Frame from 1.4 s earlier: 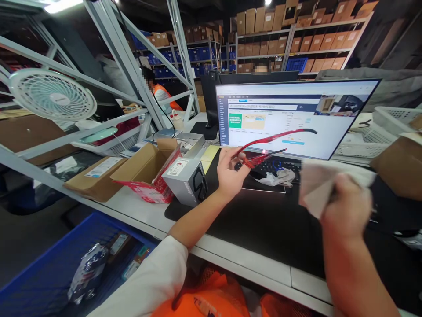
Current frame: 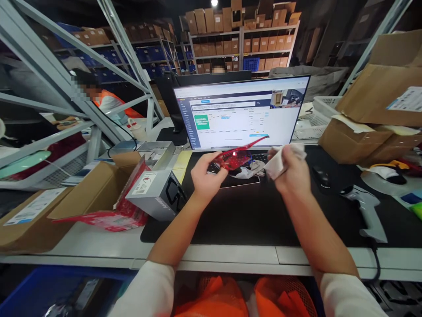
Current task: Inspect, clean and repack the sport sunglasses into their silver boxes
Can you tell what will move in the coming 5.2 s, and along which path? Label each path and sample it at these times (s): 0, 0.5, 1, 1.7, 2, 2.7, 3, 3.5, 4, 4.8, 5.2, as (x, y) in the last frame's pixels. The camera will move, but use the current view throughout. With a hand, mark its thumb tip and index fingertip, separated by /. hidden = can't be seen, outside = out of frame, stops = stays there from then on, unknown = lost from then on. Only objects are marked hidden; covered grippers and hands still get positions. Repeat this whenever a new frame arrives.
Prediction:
red and black sport sunglasses: (235, 158) (198, 166) (203, 155) (173, 142) (237, 166) (257, 188) (224, 159) (225, 148) (224, 149) (226, 155) (226, 155)
white cleaning cloth: (281, 161) (328, 151) (301, 180) stops
small white protective paper sleeve: hidden hidden hidden (249, 146) (241, 166) (264, 165) (276, 165) (282, 172) (286, 168) (285, 169) (280, 169)
left hand: (226, 164)/(220, 153) (211, 165)/(208, 149) (204, 159)/(200, 141) (172, 145)/(178, 132) (226, 161)/(238, 157) (251, 190)/(255, 181) (219, 161)/(220, 148) (213, 159)/(208, 146) (212, 159)/(207, 148) (216, 162)/(210, 146) (216, 162)/(208, 145)
right hand: (285, 144)/(283, 149) (328, 145)/(329, 152) unknown

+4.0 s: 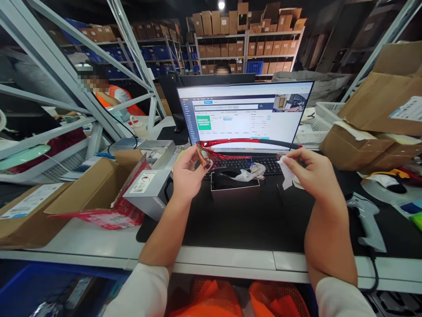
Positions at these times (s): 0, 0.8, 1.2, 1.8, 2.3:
red and black sport sunglasses: (226, 151) (227, 157) (227, 157) (238, 177) (221, 158)
small white protective paper sleeve: (287, 173) (286, 174) (281, 174) (272, 170) (263, 148)
left hand: (213, 161)/(209, 150) (217, 164)/(211, 147) (216, 163)/(210, 147) (229, 175)/(227, 159) (222, 158)/(223, 151)
right hand: (284, 159)/(283, 161) (283, 158)/(280, 157) (284, 157)/(278, 157) (273, 168)/(273, 172) (252, 163)/(252, 161)

